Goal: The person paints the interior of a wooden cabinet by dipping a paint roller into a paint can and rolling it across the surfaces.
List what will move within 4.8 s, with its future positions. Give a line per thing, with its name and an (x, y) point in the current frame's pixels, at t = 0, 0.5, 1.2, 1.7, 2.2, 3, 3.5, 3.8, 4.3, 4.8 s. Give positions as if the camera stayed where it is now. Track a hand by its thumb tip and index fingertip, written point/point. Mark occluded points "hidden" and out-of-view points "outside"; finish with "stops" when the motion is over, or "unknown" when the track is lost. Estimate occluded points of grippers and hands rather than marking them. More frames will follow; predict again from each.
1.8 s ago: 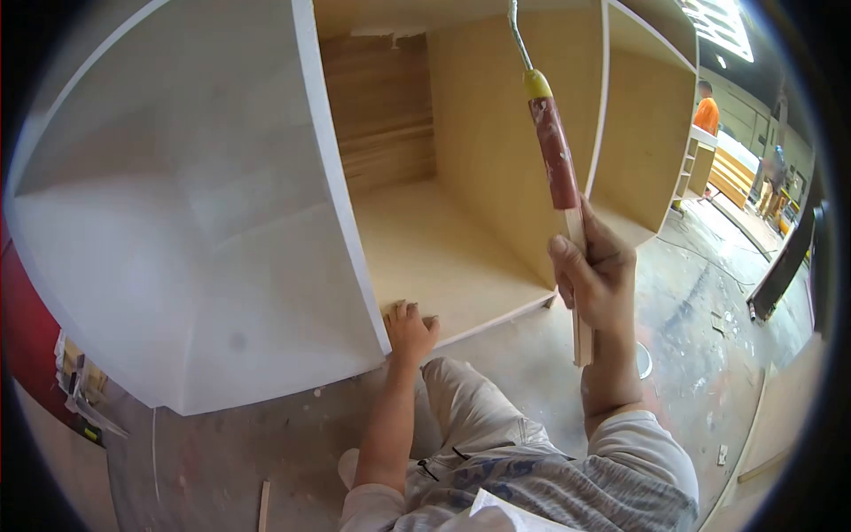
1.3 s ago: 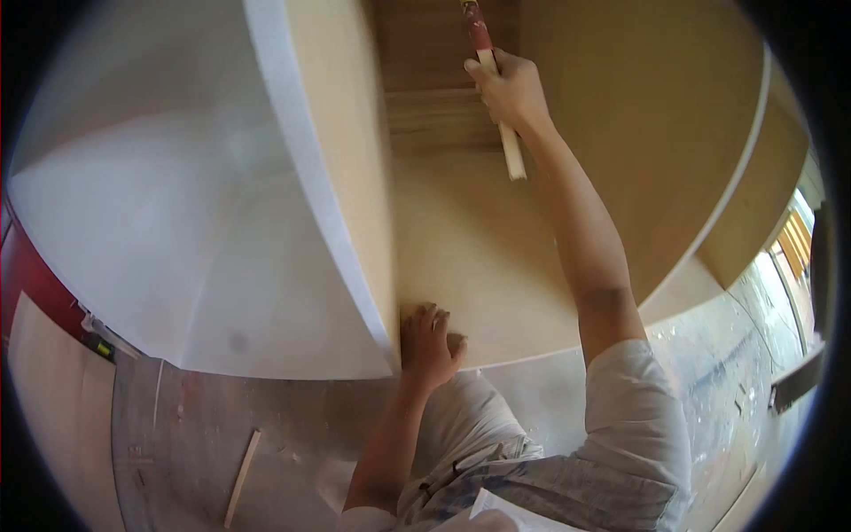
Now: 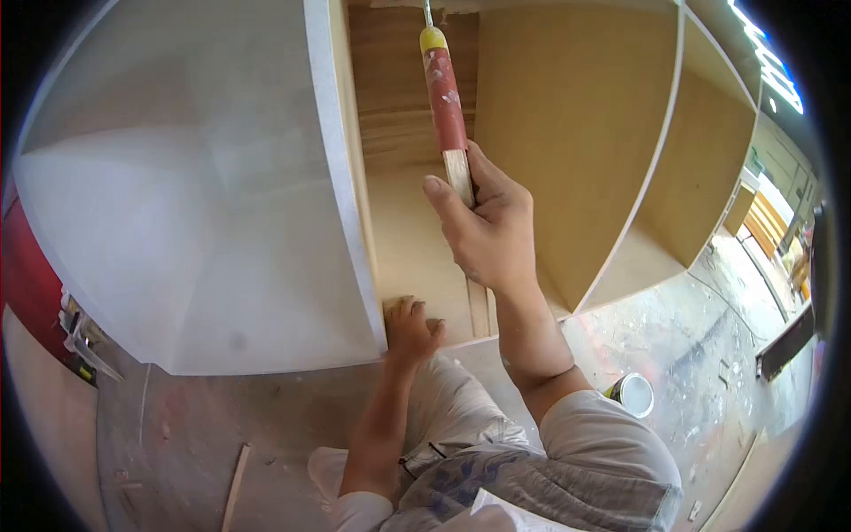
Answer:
paint roller with red grip and wooden extension: (440, 77) (511, 121) (465, 136) (380, 63) (367, 54) (402, 71) (483, 201) (467, 167) (397, 58) (395, 59)
right hand: (432, 175)/(443, 141) (500, 278)/(510, 218) (474, 251)/(476, 197) (377, 103)/(373, 100) (363, 62)/(362, 65) (390, 146)/(392, 110) (504, 263)/(482, 242) (476, 212)/(469, 213) (385, 74)/(393, 84) (386, 89)/(387, 82)

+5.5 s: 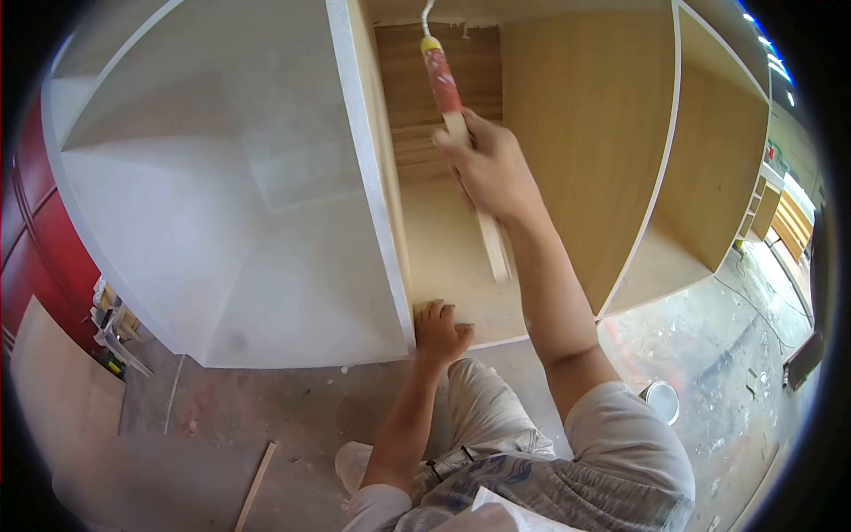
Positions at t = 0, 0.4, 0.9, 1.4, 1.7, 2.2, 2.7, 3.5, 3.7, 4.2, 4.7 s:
paint roller with red grip and wooden extension: (439, 72) (463, 92) (594, 157) (641, 123) (593, 158) (449, 69) (461, 55) (672, 149) (600, 102) (482, 71) (482, 66)
right hand: (442, 135)/(444, 132) (467, 190)/(463, 169) (592, 264)/(617, 210) (644, 182)/(662, 149) (609, 238)/(607, 206) (446, 74)/(446, 83) (461, 71)/(464, 77) (678, 234)/(672, 200) (620, 163)/(609, 146) (473, 72)/(472, 80) (485, 82)/(485, 91)

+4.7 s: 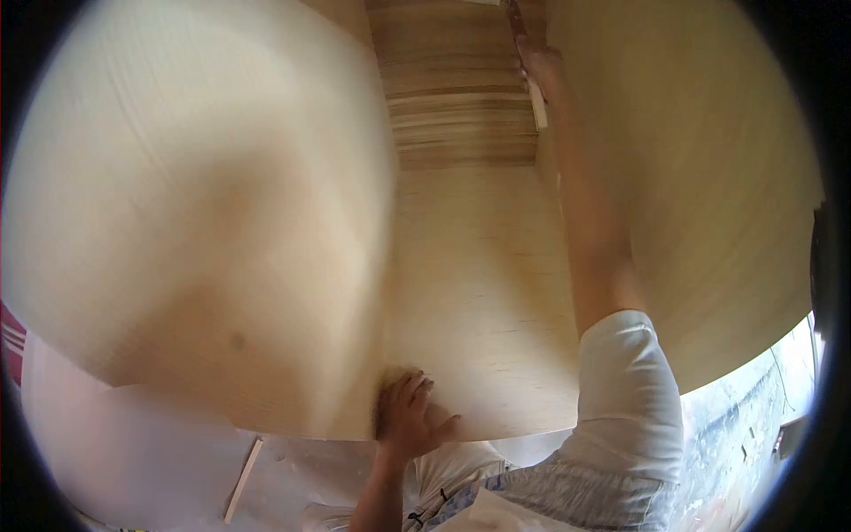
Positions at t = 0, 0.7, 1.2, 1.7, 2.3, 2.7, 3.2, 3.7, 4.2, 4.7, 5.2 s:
paint roller with red grip and wooden extension: (516, 24) (503, 18) (726, 98) hidden (617, 531) (666, 516) hidden hidden hidden (654, 464) (664, 475)
left hand: (456, 414)/(429, 382) (436, 411)/(413, 378) (452, 409)/(429, 374) (455, 401)/(437, 375) (441, 389)/(432, 364) (542, 482)/(557, 463) (679, 512)/(690, 490) (700, 455)/(703, 428) (707, 285)/(698, 284) (469, 397)/(469, 368) (447, 316)/(433, 294)
right hand: (520, 48)/(519, 60) (497, 22)/(509, 12) (732, 185)/(730, 106) unknown

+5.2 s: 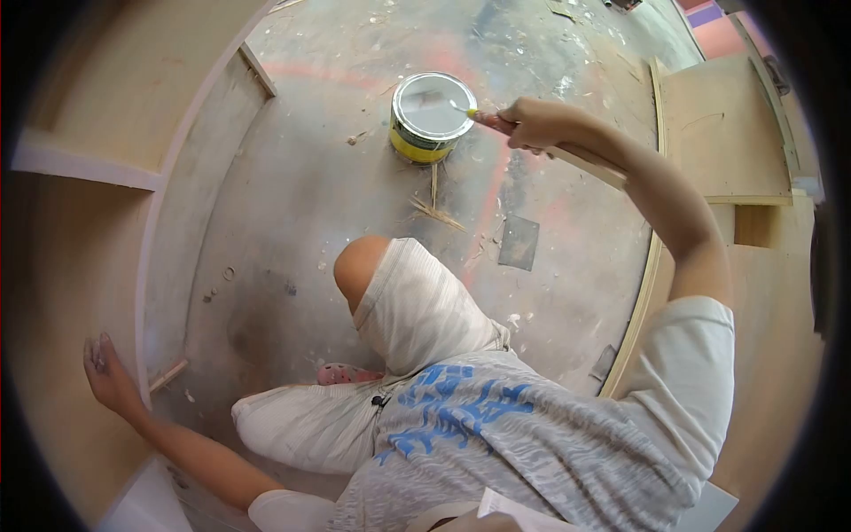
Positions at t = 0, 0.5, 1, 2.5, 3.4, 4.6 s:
paint roller with red grip and wooden extension: (484, 118) (489, 122) (474, 125) (488, 171) (485, 184) (487, 182)
left hand: (100, 334)/(90, 333) (99, 325)/(86, 327) (103, 327)/(93, 325) (99, 335)/(84, 334) (104, 355)/(89, 348) (98, 357)/(92, 361)
right hand: (513, 138)/(509, 134) (517, 148)/(504, 137) (488, 141)/(502, 146) (500, 227)/(501, 204) (491, 245)/(503, 215) (495, 245)/(505, 216)

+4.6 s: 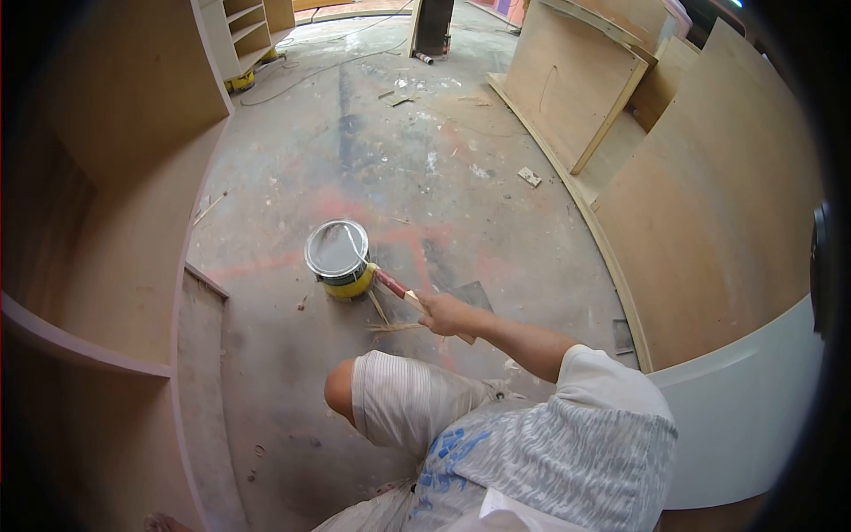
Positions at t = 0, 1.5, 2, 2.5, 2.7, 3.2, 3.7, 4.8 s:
paint roller with red grip and wooden extension: (386, 279) (384, 276) (388, 271) (380, 256) (364, 250) (350, 245) (362, 247) (378, 263)
left hand: (158, 517)/(154, 521) (162, 523)/(162, 521) (161, 517)/(152, 518) (158, 515)/(155, 524) (156, 514)/(151, 521) (159, 513)/(152, 515) (159, 511)/(153, 512) (160, 498)/(151, 503)
right hand: (421, 319)/(416, 293) (421, 316)/(414, 290) (434, 299)/(424, 282) (418, 268)/(409, 264) (393, 247)/(393, 250) (375, 237)/(380, 238) (395, 246)/(384, 245) (410, 275)/(407, 270)

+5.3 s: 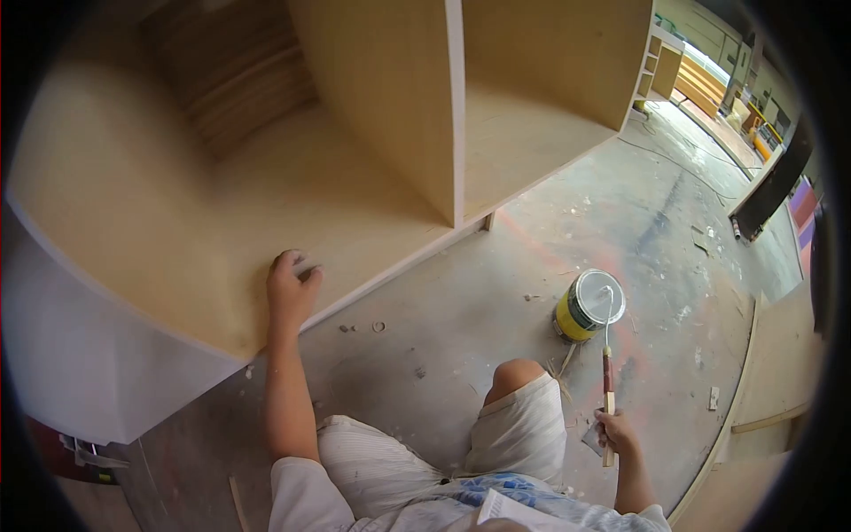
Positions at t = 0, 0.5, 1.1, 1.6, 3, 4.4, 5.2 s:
paint roller with red grip and wooden extension: (608, 363) (609, 366) (616, 275) (202, 102) (234, 178) (204, 126) (199, 43)
left hand: (316, 267)/(302, 254) (320, 273)/(313, 262) (304, 295)/(292, 276) (301, 307)/(287, 287) (297, 313)/(277, 298) (301, 312)/(282, 300) (300, 311)/(284, 302)
right hand: (598, 410)/(599, 415) (605, 411)/(613, 411) (580, 380)/(583, 355) (226, 154)/(226, 143) (237, 195)/(239, 195) (210, 154)/(215, 142) (190, 50)/(197, 49)

